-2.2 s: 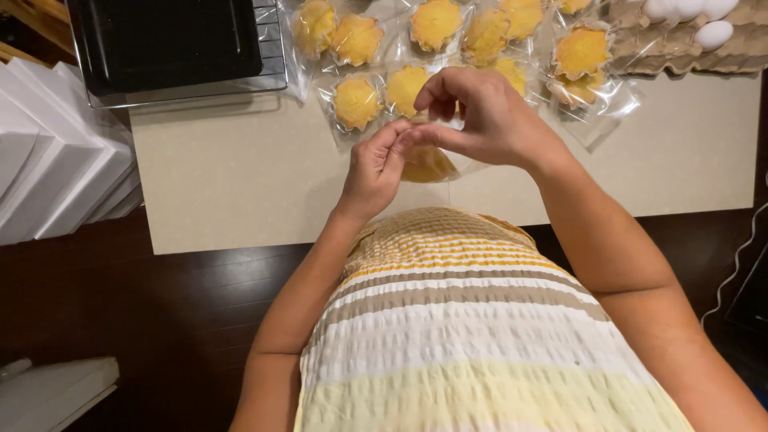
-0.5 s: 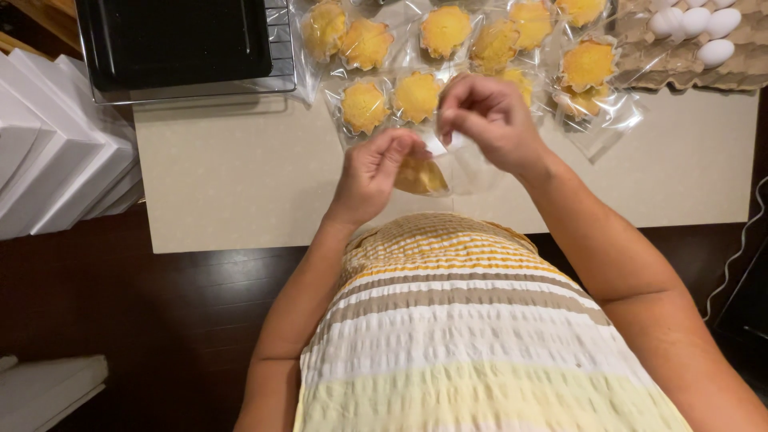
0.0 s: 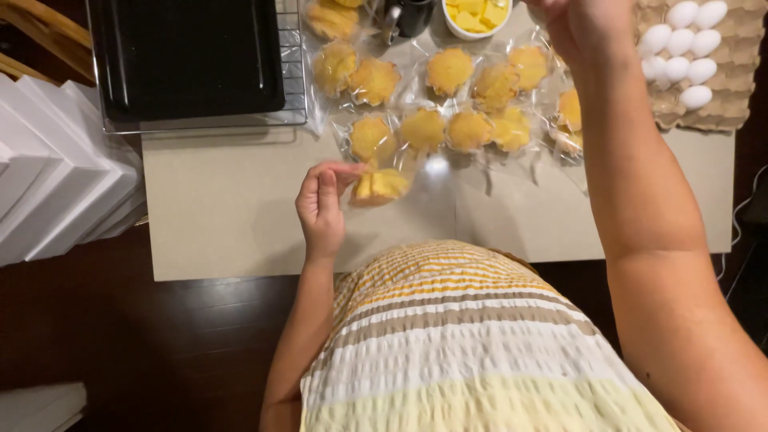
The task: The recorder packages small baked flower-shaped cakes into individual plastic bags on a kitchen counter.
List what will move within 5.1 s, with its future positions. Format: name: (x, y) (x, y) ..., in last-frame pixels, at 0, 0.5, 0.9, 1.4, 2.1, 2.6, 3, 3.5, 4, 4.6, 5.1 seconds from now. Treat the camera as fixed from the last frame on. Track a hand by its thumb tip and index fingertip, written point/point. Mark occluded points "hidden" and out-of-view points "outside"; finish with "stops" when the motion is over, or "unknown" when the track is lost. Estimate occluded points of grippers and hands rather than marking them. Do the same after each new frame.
bagged flower-shaped cake: (380, 187) (355, 185) (356, 184) (359, 183) (377, 179) (411, 198) (425, 206) (415, 176) (407, 187) stops
left hand: (327, 174)/(346, 170) (308, 179)/(326, 176) (319, 175)/(338, 176) (321, 177)/(342, 177) (345, 167)/(363, 168) (375, 169)/(392, 169) (373, 162)/(391, 160) (382, 186)/(387, 181) (380, 234)/(389, 227) (376, 191)/(376, 194) (379, 189)/(372, 191)

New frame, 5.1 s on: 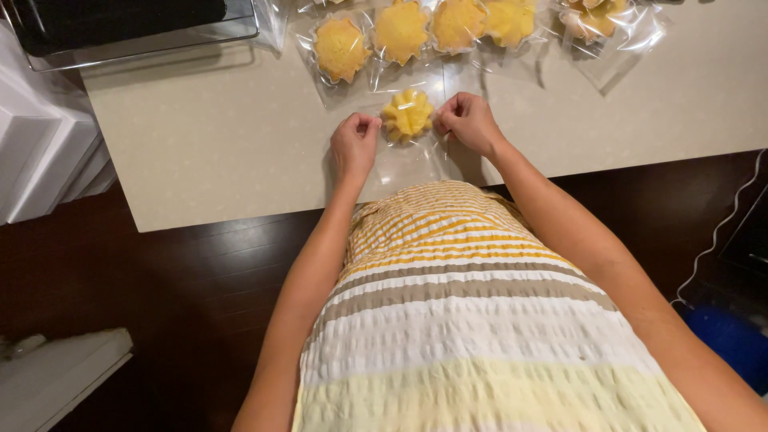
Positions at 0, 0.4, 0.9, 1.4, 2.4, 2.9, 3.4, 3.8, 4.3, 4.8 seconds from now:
left hand: (378, 120)/(371, 123) (363, 125)/(354, 114) (385, 171)/(391, 165) (385, 172)/(384, 164) (381, 145)/(375, 153) (374, 138)/(363, 141) (379, 119)/(374, 122) (378, 123)/(379, 125) (374, 141)/(380, 138) (386, 149)/(386, 133)
right hand: (441, 112)/(445, 116) (454, 117)/(459, 110) (446, 152)/(442, 144) (449, 149)/(444, 146) (442, 127)/(450, 131) (447, 125)/(450, 125) (441, 113)/(441, 120) (444, 111)/(445, 118) (446, 121)/(442, 117) (449, 115)/(450, 120)

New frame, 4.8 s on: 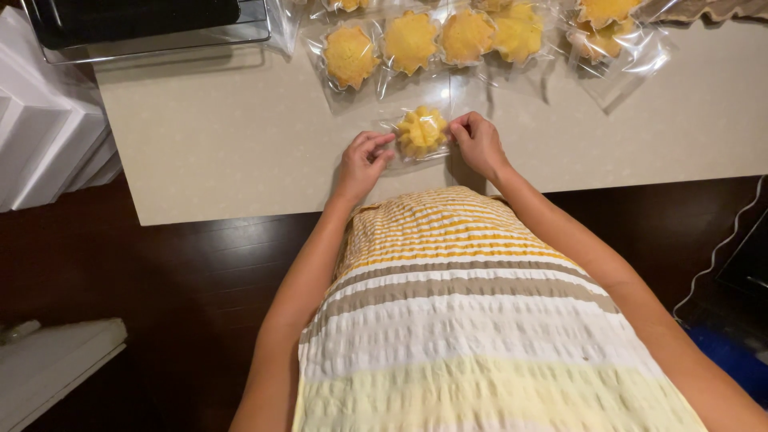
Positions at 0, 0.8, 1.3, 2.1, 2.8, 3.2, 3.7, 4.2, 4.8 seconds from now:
bagged flower-shaped cake: (421, 131) (426, 133) (426, 132) (426, 129) (433, 129) (448, 116) (421, 126) (413, 124) (265, 139)
left hand: (392, 154)/(393, 138) (396, 148)/(396, 145) (399, 138)/(393, 141) (396, 130)/(391, 131) (403, 131)/(400, 132) (402, 113)/(410, 108) (353, 100)/(374, 108) (346, 103)/(365, 107) (249, 144)/(241, 139)
right hand: (455, 123)/(455, 128) (456, 127)/(460, 127) (459, 128)/(460, 128) (460, 123)/(463, 127) (467, 136)/(472, 118) (492, 80)/(487, 86) (495, 108)/(488, 97) (469, 103)/(465, 101) (431, 136)/(424, 136)

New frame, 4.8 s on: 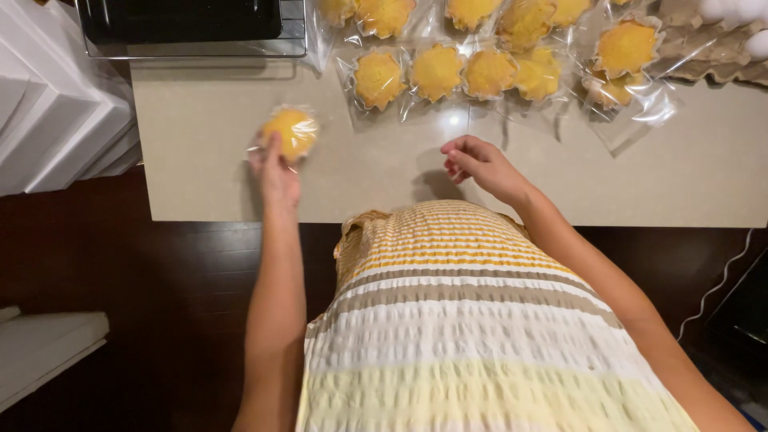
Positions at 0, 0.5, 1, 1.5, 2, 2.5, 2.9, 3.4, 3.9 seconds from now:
bagged flower-shaped cake: (289, 133) (207, 87) (214, 93) stops
bagged flower-shaped cake: (378, 79) (378, 79) (407, 89) (389, 116) (364, 100) (355, 111) stops
left hand: (275, 135)/(268, 129) (187, 90)/(178, 128) (425, 46)/(430, 39) (399, 69)/(398, 73) (335, 140)/(341, 135) (350, 162)/(348, 156) stops
right hand: (453, 154)/(445, 153) (492, 147)/(484, 147) (428, 114)/(421, 124) (430, 113)/(427, 119) (407, 116)/(403, 109) (390, 160)/(382, 151) (368, 173)/(358, 167) (365, 173)/(356, 166) (507, 110)/(503, 110)

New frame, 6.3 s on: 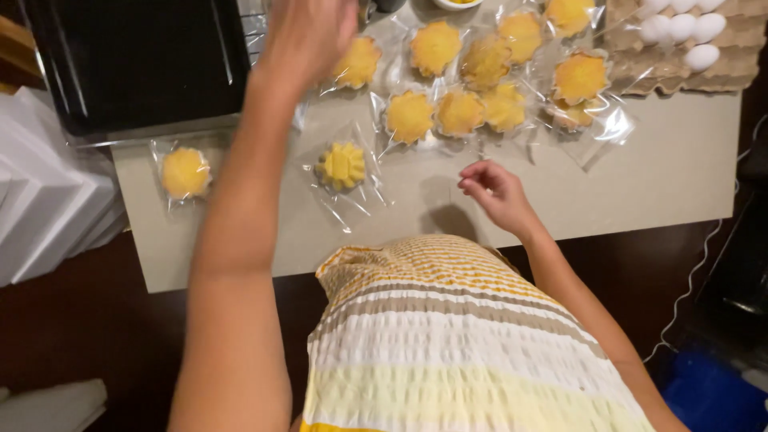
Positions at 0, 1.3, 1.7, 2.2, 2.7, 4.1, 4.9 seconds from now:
bagged flower-shaped cake: (342, 166) (333, 186) (330, 182) (331, 183) (327, 185) (330, 217) (143, 264)
right hand: (470, 182)/(469, 176) (383, 198)/(377, 196) (372, 179)/(373, 177) (363, 176)/(372, 167) (372, 189)/(365, 169) (364, 155)/(365, 162) (323, 71)/(324, 69)

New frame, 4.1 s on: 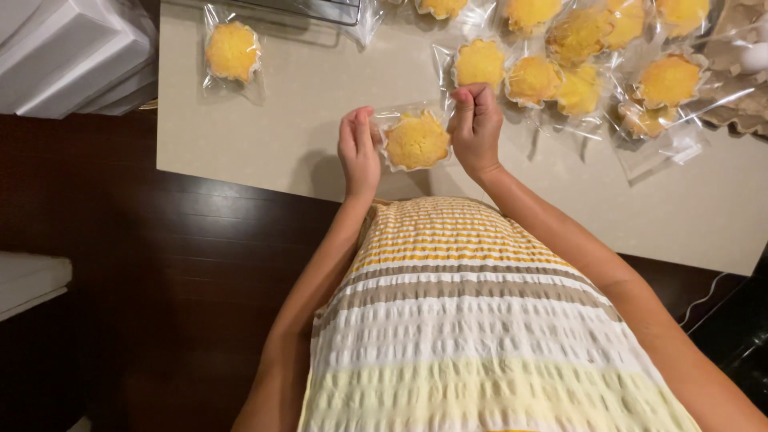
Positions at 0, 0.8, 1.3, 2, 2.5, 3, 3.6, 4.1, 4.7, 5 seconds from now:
bagged flower-shaped cake: (416, 140) (186, 129) (178, 116) stops
bagged flower-shaped cake: (479, 65) (479, 65) (479, 65) (479, 65) (479, 65) (479, 65) (442, 77) (466, 100) (422, 102) (421, 106)
black mug: hidden outside outside (397, 44) (364, 79) (376, 47) stops
left hand: (366, 118)/(371, 114) (163, 155)/(182, 153) (135, 174)/(100, 186) (264, 80)/(255, 64) (364, 140)/(365, 129) (459, 101)/(474, 83) (465, 47)/(469, 51) (441, 85)/(446, 84) (381, 155)/(391, 146) (387, 148)/(388, 143)
right hand: (462, 92)/(458, 101) outside unknown

